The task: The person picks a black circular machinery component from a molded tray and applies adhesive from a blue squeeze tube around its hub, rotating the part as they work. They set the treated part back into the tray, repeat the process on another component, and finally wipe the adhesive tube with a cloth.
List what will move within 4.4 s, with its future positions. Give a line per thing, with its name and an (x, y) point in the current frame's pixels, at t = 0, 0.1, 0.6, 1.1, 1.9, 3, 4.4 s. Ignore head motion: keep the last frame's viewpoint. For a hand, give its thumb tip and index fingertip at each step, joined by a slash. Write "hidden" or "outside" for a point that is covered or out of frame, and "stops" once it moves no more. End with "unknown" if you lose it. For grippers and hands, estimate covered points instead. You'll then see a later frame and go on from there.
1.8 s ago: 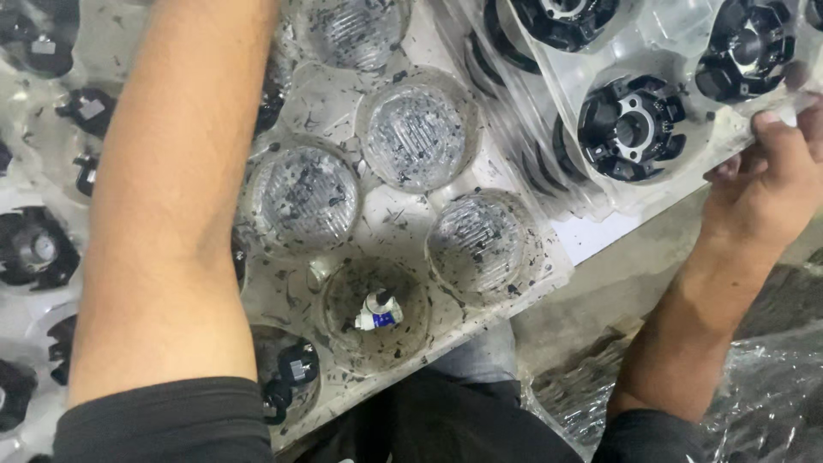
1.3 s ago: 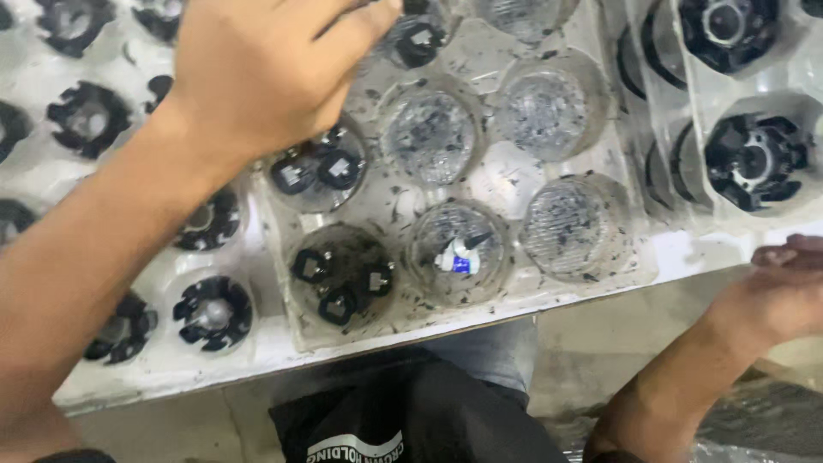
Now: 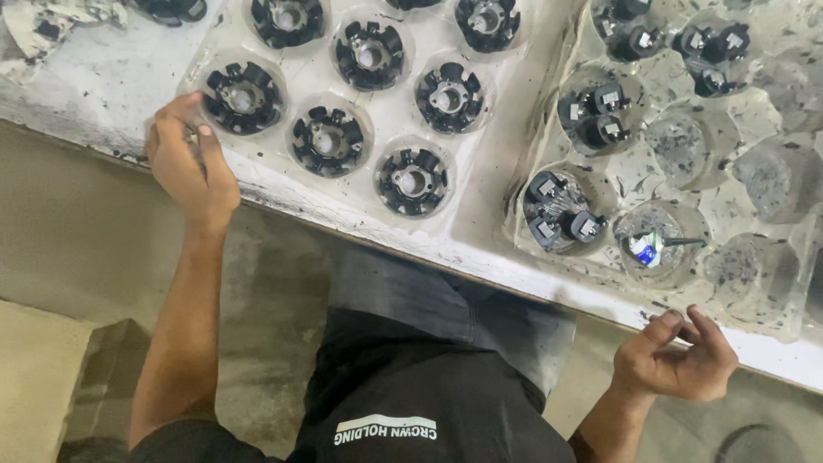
blue and white adhesive tube: (651, 247) (651, 247) (651, 247) (651, 247) (633, 261) (706, 300) (570, 280)
black circular stator: (242, 98) (242, 98) (242, 98) (242, 98) (242, 98) (242, 98) (265, 107)
left hand: (206, 129)/(197, 101) (207, 130)/(196, 99) (200, 141)/(198, 112) (202, 129)/(191, 109) (191, 133)/(188, 112) (190, 135)/(186, 109) (289, 150)/(265, 131)
right hand: (680, 315)/(698, 316) (680, 305)/(700, 305) (633, 253)/(646, 249) (660, 268)/(677, 270) (613, 264)/(632, 248) (696, 295)/(703, 294) (558, 270)/(587, 273)

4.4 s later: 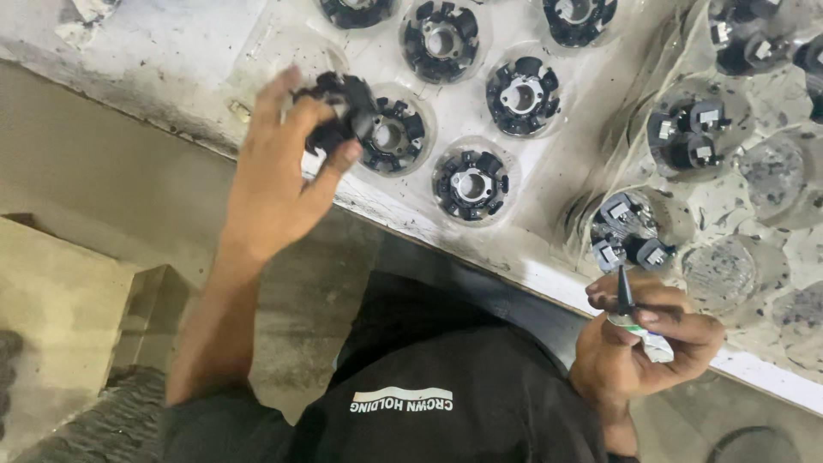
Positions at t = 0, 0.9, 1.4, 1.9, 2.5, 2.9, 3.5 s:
blue and white adhesive tube: (638, 329) (580, 375) (580, 371) (585, 367) (611, 402) (592, 409) (586, 418)
black circular stator: (336, 113) (522, 274) (527, 283) (528, 283) (554, 292) (565, 360) (550, 358)
left hand: (355, 157)/(329, 132) (470, 220)/(539, 239) (479, 229)/(544, 247) (482, 227)/(548, 248) (524, 291)/(568, 242) (530, 377)/(591, 312) (530, 371)/(585, 311)
right hand: (623, 314)/(652, 318) (567, 352)/(586, 347) (561, 354)/(578, 351) (557, 354)/(577, 357) (590, 389)/(585, 374) (576, 398)/(563, 387) (566, 403)/(558, 399)

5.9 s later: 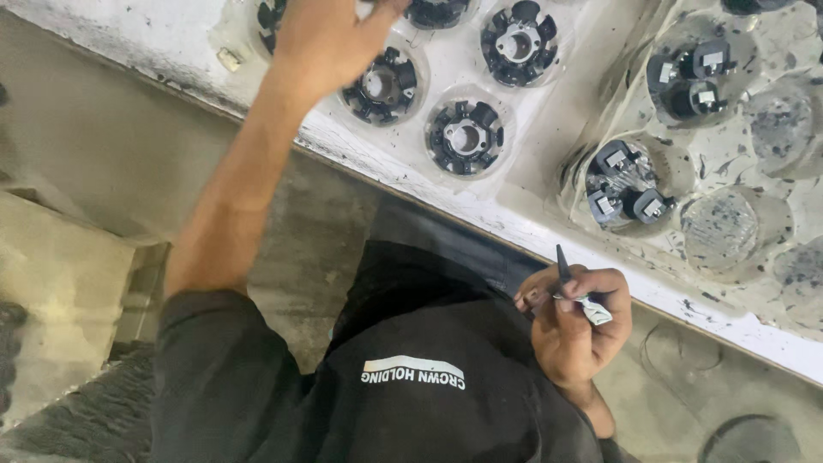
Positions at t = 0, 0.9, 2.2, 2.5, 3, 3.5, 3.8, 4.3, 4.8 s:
blue and white adhesive tube: (583, 302) (553, 314) (545, 330) (546, 333) (589, 335) (569, 326) (562, 312) stops
black circular stator: hidden (499, 203) (512, 233) (512, 229) (510, 218) (509, 217) (509, 218) (512, 224) (513, 227)
left hand: (410, 17)/(397, 1) (491, 238)/(528, 185) (501, 273)/(556, 226) (499, 264)/(545, 222) (479, 207)/(522, 185) (478, 194)/(524, 184) (478, 191)/(524, 188) (485, 199)/(528, 195) (489, 199)/(532, 198)
right hand: (568, 297)/(573, 289) (545, 309)/(538, 292) (528, 315)/(517, 319) (528, 317)/(518, 320) (571, 330)/(573, 318) (559, 330)/(563, 293) (549, 307)/(586, 298) (539, 302)/(565, 302) (541, 295)/(562, 301)

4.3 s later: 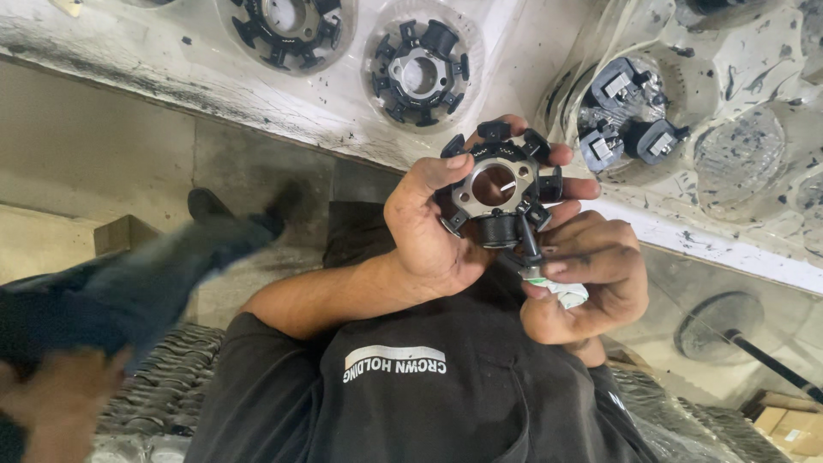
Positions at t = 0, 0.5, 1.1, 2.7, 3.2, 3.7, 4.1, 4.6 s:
blue and white adhesive tube: (550, 284) (552, 283) (574, 295) (583, 278) (543, 269) (557, 250) (547, 246) (545, 268)
black circular stator: (495, 186) (495, 191) (491, 200) (332, 62) hidden hidden hidden outside
black circular stator: (285, 15) (285, 15) (285, 15) (285, 15) (285, 15) (285, 15) (299, 17) (393, 195)
left hand: (459, 159)/(513, 146) (464, 158)/(517, 147) (452, 156)/(519, 145) (273, 59)/(368, 31) unknown
right hand: (533, 275)/(562, 269) (534, 266)/(558, 268) (555, 288)/(551, 277) (570, 273)/(554, 271) (528, 263)/(512, 261) (539, 248)/(526, 238) (533, 249)/(517, 227) (533, 264)/(518, 258)

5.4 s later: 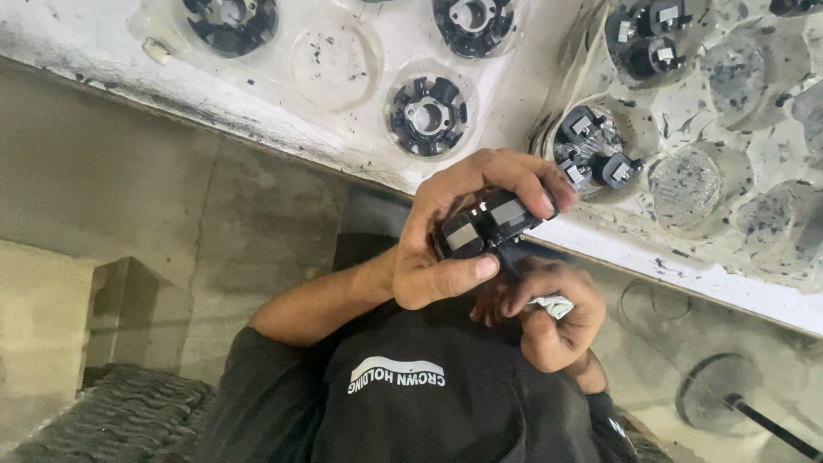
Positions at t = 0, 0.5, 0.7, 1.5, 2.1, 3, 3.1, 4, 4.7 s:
blue and white adhesive tube: (547, 304) (546, 304) (544, 307) (561, 298) (558, 304) (567, 291) (576, 289) (556, 289) (559, 287)
black circular stator: (495, 221) (495, 218) (495, 218) (491, 209) (483, 206) (488, 210) (489, 209) (488, 215) (488, 217)
left hand: (485, 266)/(531, 212) (489, 259)/(532, 207) (488, 258)/(531, 207) (458, 198)/(496, 171) (453, 186)/(494, 165) (459, 191)/(501, 169) (459, 191)/(501, 169) (463, 194)/(500, 176) (461, 193)/(504, 176)
right hand: (535, 299)/(512, 305) (534, 299)/(510, 305) (535, 298)/(512, 305) (544, 298)/(535, 296) (548, 295)/(553, 273) (566, 301)/(604, 284) (579, 302)/(608, 276) (538, 282)/(531, 284) (538, 280)/(534, 290)

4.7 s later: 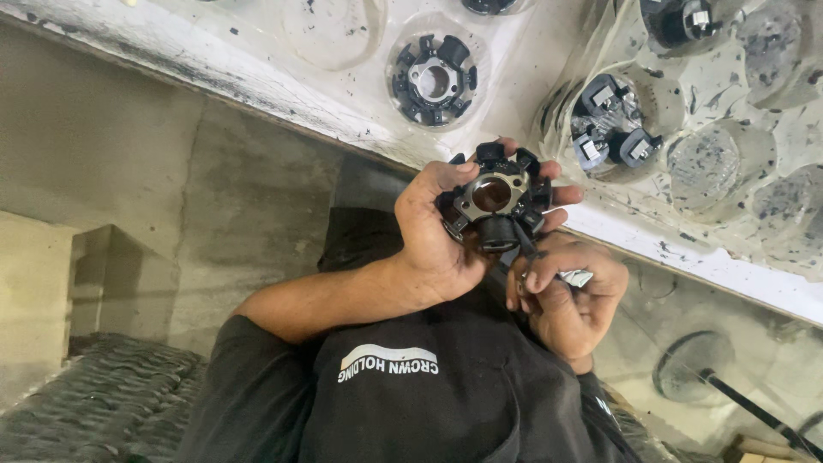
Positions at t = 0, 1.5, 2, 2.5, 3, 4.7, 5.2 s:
blue and white adhesive tube: (566, 275) (686, 185) outside (96, 104) outside outside outside
black circular stator: (494, 197) outside stops
left hand: (466, 170)/(513, 153) (542, 42)/outside outside (14, 189)/outside (78, 352)/(85, 350) unknown
right hand: (544, 267)/(538, 277) (661, 179)/(668, 168) outside (88, 103)/(90, 79) outside outside outside

